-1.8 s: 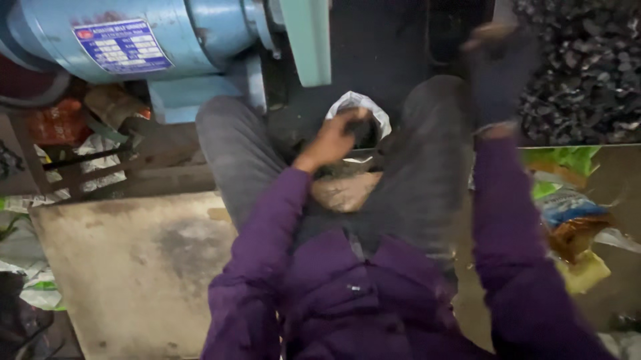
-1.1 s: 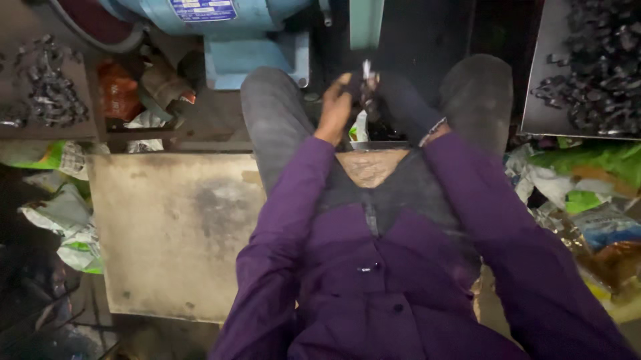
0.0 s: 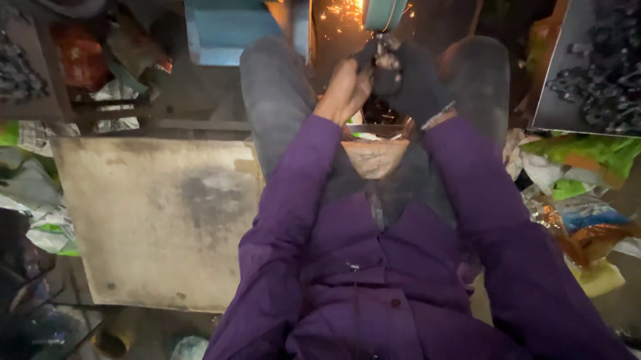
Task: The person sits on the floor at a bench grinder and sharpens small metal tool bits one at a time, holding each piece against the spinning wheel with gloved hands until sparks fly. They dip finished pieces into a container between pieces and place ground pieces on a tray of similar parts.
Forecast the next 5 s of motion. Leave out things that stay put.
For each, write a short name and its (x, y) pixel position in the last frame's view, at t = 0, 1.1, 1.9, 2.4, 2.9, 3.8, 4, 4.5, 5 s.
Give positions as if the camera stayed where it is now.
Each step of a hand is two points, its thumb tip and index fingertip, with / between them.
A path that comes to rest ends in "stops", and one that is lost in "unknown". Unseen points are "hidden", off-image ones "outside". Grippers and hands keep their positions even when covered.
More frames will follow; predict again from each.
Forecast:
small metal piece: hidden hidden hidden hidden hidden (384, 45) (390, 44) (383, 42) (372, 71)
left hand: (370, 56)/(387, 40) (368, 71)/(373, 46) (364, 67)/(373, 41) (391, 146)/(427, 117) (381, 93)/(400, 67) (367, 65)/(378, 53) (368, 73)/(376, 47) (363, 52)/(383, 39) (359, 67)/(368, 44)
right hand: (391, 39)/(384, 44) (376, 73)/(375, 72) (398, 42)/(395, 39) (547, 66)/(562, 47) (470, 37)/(475, 21) (386, 51)/(379, 56) (386, 59)/(383, 52) (389, 38)/(384, 48) (382, 67)/(376, 64)

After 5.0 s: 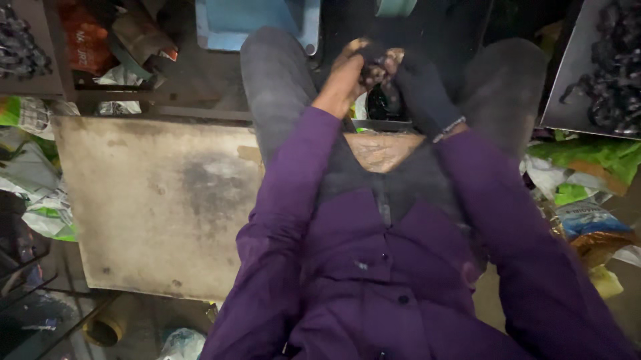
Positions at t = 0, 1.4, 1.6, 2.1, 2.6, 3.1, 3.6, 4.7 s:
small metal piece: (382, 62) (402, 28) (425, 21) hidden hidden hidden hidden hidden
small metal piece: hidden hidden hidden hidden (380, 60) (394, 33) (397, 40) (414, 25)
thin metal rod: hidden (387, 66) hidden hidden hidden hidden (375, 73) hidden
left hand: (368, 59)/(378, 35) (378, 62)/(390, 32) (386, 75)/(401, 41) (394, 98)/(408, 73) (369, 68)/(374, 37) (374, 60)/(384, 45) (375, 55)/(394, 38) (393, 55)/(403, 27)
right hand: (393, 57)/(386, 54) (414, 23)/(407, 23) (435, 12)/(424, 19) (569, 58)/(590, 57) (383, 77)/(379, 78) (397, 45)/(390, 47) (397, 51)/(390, 57) (419, 25)/(409, 32)

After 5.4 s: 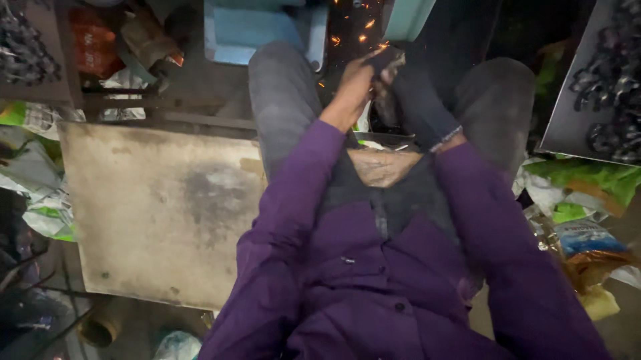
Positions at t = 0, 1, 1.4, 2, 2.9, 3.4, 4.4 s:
small metal piece: hidden hidden hidden (382, 76) (394, 68) (397, 61) (401, 54)
left hand: (381, 63)/(394, 55) (390, 129)/(402, 104) (392, 92)/(403, 71) (370, 82)/(376, 53) (384, 63)/(400, 58) (377, 82)/(386, 59) (380, 71)/(385, 56)
right hand: (384, 74)/(380, 73) (585, 72)/(598, 62) (471, 64)/(490, 44) (387, 93)/(381, 98) (400, 72)/(394, 77) (402, 79)/(404, 68) (387, 73)/(390, 77)

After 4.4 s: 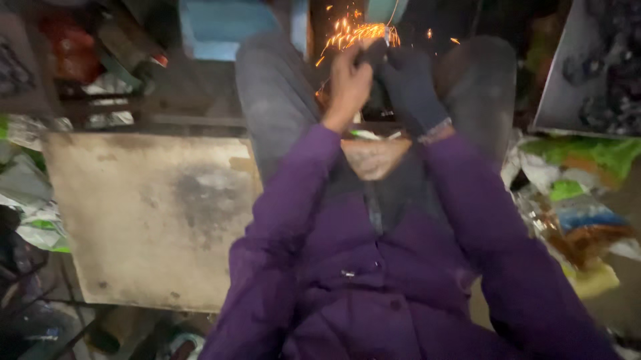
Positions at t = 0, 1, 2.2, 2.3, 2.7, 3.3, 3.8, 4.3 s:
small metal piece: hidden hidden (383, 37) (384, 38) (387, 50) (379, 53) (397, 29) (385, 41)
left hand: (366, 57)/(371, 42) (387, 135)/(420, 107) (364, 61)/(374, 44) (365, 65)/(373, 43) (368, 59)/(383, 41) (362, 65)/(370, 44) (385, 65)/(392, 32) (367, 53)/(371, 47)
right hand: (373, 59)/(376, 63) (524, 54)/(543, 41) (388, 42)/(379, 49) (385, 49)/(376, 55) (384, 61)/(376, 68) (386, 66)/(391, 49) (407, 30)/(398, 36) (376, 60)/(374, 65)

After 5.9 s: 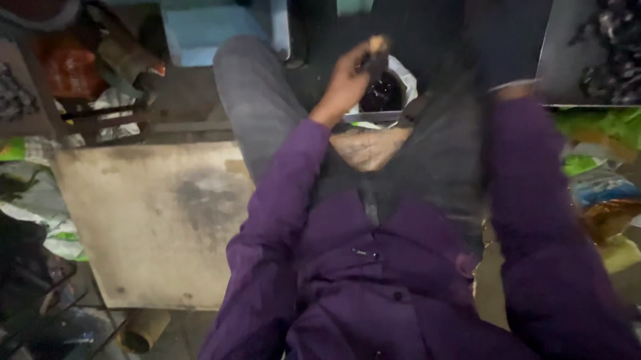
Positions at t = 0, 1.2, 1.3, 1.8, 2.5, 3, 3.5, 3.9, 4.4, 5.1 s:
small metal piece: hidden (366, 37) (367, 36) (370, 28) (379, 18) (363, 31) (373, 20) hidden hidden hidden
left hand: (369, 71)/(378, 42) (349, 43)/(360, 31) (345, 43)/(360, 34) (355, 50)/(364, 25) (363, 54)/(369, 23) (349, 45)/(356, 34) (351, 57)/(361, 26) (376, 119)/(409, 93) (381, 79)/(398, 53) (349, 55)/(356, 39)
right hand: (418, 39)/(425, 22) (361, 53)/(360, 49) (362, 48)/(357, 57) (369, 36)/(364, 43) (387, 24)/(376, 29) (357, 48)/(357, 55) (382, 17)/(377, 17) (514, 19)/outside (541, 10)/outside (365, 38)/(359, 44)

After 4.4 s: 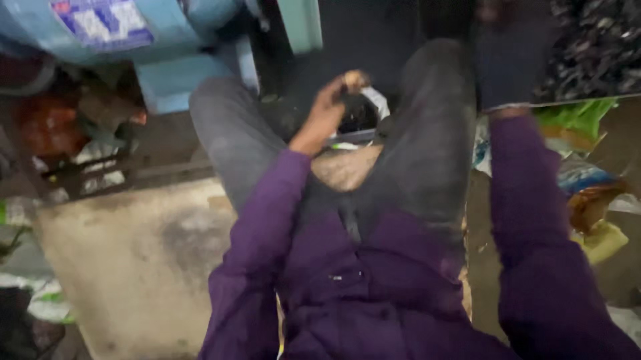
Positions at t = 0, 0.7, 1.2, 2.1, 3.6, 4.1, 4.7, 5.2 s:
small metal piece: hidden (324, 59) (326, 64) (323, 79) (335, 45) hidden hidden hidden
small metal piece: hidden hidden hidden hidden hidden hidden (335, 67) (320, 61)
thin metal rod: hidden hidden (326, 96) hidden (339, 88) hidden hidden hidden
left hand: (347, 104)/(358, 79) (314, 86)/(319, 71) (316, 81)/(323, 61) (311, 85)/(312, 60) (320, 86)/(324, 58) (346, 138)/(351, 110) (333, 72)/(334, 54) (313, 87)/(321, 71)
right hand: (473, 30)/(477, 8) (326, 70)/(321, 75) (328, 85)/(327, 75) (330, 76)/(322, 78) (344, 44)/(338, 45) unknown

